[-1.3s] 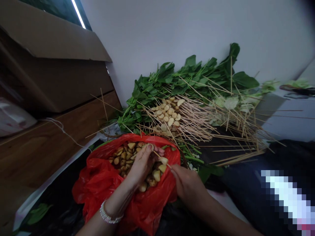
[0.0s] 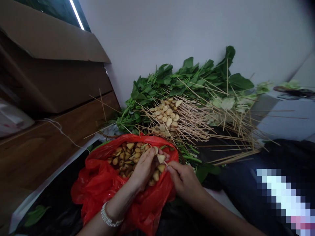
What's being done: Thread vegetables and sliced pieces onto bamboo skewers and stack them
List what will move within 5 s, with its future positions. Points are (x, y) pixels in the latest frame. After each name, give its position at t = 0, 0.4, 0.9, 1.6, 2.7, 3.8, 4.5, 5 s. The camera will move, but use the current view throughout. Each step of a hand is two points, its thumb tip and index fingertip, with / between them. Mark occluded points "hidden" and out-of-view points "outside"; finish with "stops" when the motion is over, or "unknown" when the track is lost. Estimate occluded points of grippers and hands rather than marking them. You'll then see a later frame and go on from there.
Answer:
bamboo skewer: (167, 165) (166, 165) (166, 166) (175, 158) (173, 159) (169, 166) stops
triangular potato slice: (161, 158) (157, 156) (158, 157) (166, 150) (165, 151) (160, 159) stops
small round potato slice: (156, 151) (152, 149) (152, 151) (160, 142) (159, 143) (153, 153) stops
oval potato slice: hidden hidden hidden hidden (138, 151) (145, 143) (148, 143) (148, 144)
left hand: (155, 148)/(162, 154) (154, 147)/(158, 150) (156, 147)/(160, 151) (139, 151)/(140, 152) (144, 153)/(145, 151) (145, 145)/(144, 143) (147, 144)/(150, 142) (148, 144)/(152, 144)
right hand: (169, 168)/(168, 178) (169, 168)/(168, 177) (169, 168)/(169, 179) (175, 162)/(175, 169) (174, 163)/(173, 170) (171, 169)/(169, 178) (172, 168)/(167, 174) (171, 168)/(167, 176)

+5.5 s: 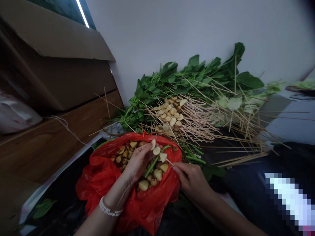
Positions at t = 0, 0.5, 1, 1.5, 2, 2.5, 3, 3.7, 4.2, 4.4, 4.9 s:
bamboo skewer: (173, 165) (173, 163) (198, 135) (190, 121) hidden hidden hidden hidden hidden hidden hidden
triangular potato slice: (163, 157) (159, 153) (179, 120) (180, 117) hidden hidden hidden hidden hidden hidden hidden
oval potato slice: (153, 144) (148, 141) hidden hidden hidden hidden hidden hidden hidden hidden hidden
large round potato slice: hidden hidden hidden hidden hidden hidden hidden hidden (147, 150) (150, 151) (154, 150)
left hand: (154, 144)/(157, 144) (152, 142)/(154, 142) (149, 141)/(156, 140) (148, 142)/(156, 143) (150, 142)/(157, 143) (150, 140)/(157, 144) (145, 142)/(147, 143) (144, 158)/(145, 155) (153, 149)/(154, 146) (154, 152)/(155, 145) (156, 150)/(158, 148)
right hand: (174, 167)/(172, 176) (176, 168)/(172, 171) (204, 142)/(199, 142) (188, 120)/(185, 121) (231, 123)/(226, 124) (226, 150)/(225, 152) (212, 155)/(207, 155) (180, 176)/(176, 163) (183, 175)/(174, 164) (182, 175)/(175, 164) (186, 170)/(177, 160)

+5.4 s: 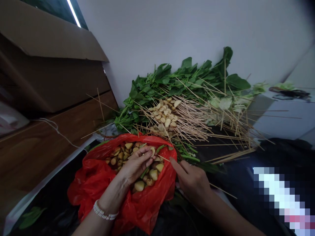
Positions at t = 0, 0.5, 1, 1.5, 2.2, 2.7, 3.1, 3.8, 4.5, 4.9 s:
bamboo skewer: (170, 161) (170, 162) (170, 163) (170, 165) (168, 167) (167, 167) (167, 165) (166, 164) (167, 167) (175, 160)
large round potato slice: (152, 151) (154, 153) (157, 154) (155, 153) (156, 154) (157, 154) (157, 155) (161, 158) (156, 154) (169, 154)
left hand: (153, 153)/(153, 150) (156, 155)/(154, 152) (160, 156)/(158, 155) (158, 153)/(158, 154) (160, 154)/(160, 156) (160, 155)/(160, 158) (161, 156)/(161, 158) (162, 157)/(162, 162) (160, 156)/(159, 161) (149, 149)/(152, 152)
right hand: (179, 169)/(170, 159) (178, 169)/(170, 159) (176, 170)/(169, 161) (175, 171)/(169, 164) (171, 170)/(165, 175) (169, 168)/(164, 175) (170, 171)/(165, 171) (166, 165)/(164, 174) (169, 172)/(167, 179) (173, 162)/(173, 171)

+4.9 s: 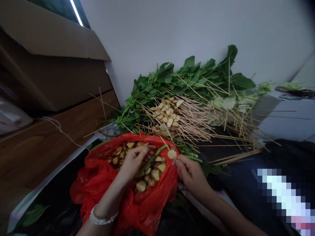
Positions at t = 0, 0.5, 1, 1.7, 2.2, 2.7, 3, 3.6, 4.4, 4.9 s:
bamboo skewer: (177, 160) (177, 161) (175, 160) (175, 165) (171, 170) (170, 171) (169, 170) (172, 167) (169, 170) (169, 168)
large round potato slice: (172, 154) (172, 156) (171, 155) (170, 160) (166, 166) (164, 167) (164, 165) stops
left hand: (152, 149)/(154, 152) (140, 155)/(144, 153) (148, 150)/(146, 148) (150, 149)/(148, 143) (148, 148)/(147, 145) (149, 149)/(148, 145) (149, 150)/(146, 145) (151, 149)/(149, 144) (152, 149)/(152, 148) (153, 149)/(151, 147)
right hand: (175, 162)/(175, 171) (176, 163)/(176, 173) (176, 162)/(176, 172) (175, 166)/(171, 172) (171, 171)/(168, 179) (170, 172)/(167, 180) (171, 171)/(168, 180) (173, 169)/(169, 174) (171, 175)/(167, 179) (171, 171)/(168, 179)

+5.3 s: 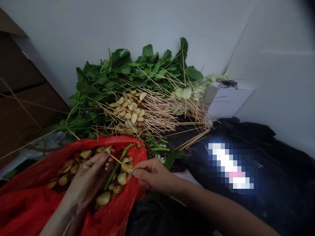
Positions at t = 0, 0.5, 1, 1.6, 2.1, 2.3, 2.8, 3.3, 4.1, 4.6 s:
bamboo skewer: (133, 171) (134, 170) (135, 170) (133, 168) (133, 167) (138, 163) (136, 165) (136, 166) (134, 173) (134, 175)
large round potato slice: (127, 167) (127, 167) (129, 167) (127, 166) (127, 164) (132, 160) (130, 163) (130, 163) (127, 169) (126, 170)
small potato slice: (107, 151) (109, 152) (110, 156) (117, 162) (118, 160) (123, 155) (121, 159) (122, 158) (118, 164) (117, 166)
left hand: (110, 156)/(109, 156) (113, 156)/(112, 155) (114, 157)/(116, 162) (119, 161)/(121, 167) (115, 158)/(118, 165) (96, 155)/(101, 154) (94, 162)/(98, 157) (94, 160)/(98, 158) (101, 157)/(103, 150) (102, 158)/(104, 150)
right hand: (134, 172)/(129, 184) (136, 173)/(132, 179) (139, 175)/(134, 178) (139, 175)/(133, 168) (141, 172)/(135, 165) (143, 169)/(138, 163) (143, 171)/(137, 166) (141, 171)/(137, 165) (137, 176)/(130, 181) (136, 177)/(131, 185)

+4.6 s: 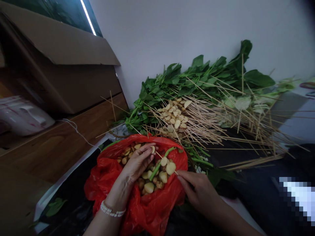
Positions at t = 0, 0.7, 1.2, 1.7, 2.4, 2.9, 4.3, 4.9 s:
bamboo skewer: (177, 174) (178, 174) (178, 176) (177, 177) (177, 173) (176, 172) (200, 122) hidden
large round potato slice: (171, 168) (171, 167) (171, 170) (170, 170) (171, 168) (169, 166) (180, 111) hidden
small potato slice: (164, 161) (164, 161) (164, 162) (164, 163) (164, 162) (163, 159) (175, 108) hidden
small potato slice: (153, 149) (155, 150) (156, 152) (158, 154) (159, 154) (159, 154) (172, 105) hidden
left hand: (154, 150)/(154, 145) (156, 151)/(158, 147) (159, 152)/(160, 152) (160, 153)/(161, 154) (161, 154)/(162, 155) (162, 154)/(163, 156) (156, 149)/(158, 145) (155, 148)/(157, 146)
right hand: (180, 177)/(174, 183) (180, 177)/(176, 184) (179, 177)/(175, 185) (179, 177)/(174, 185) (181, 178)/(175, 179) (177, 173)/(173, 182) (199, 123)/(195, 125) (225, 148)/(223, 150)

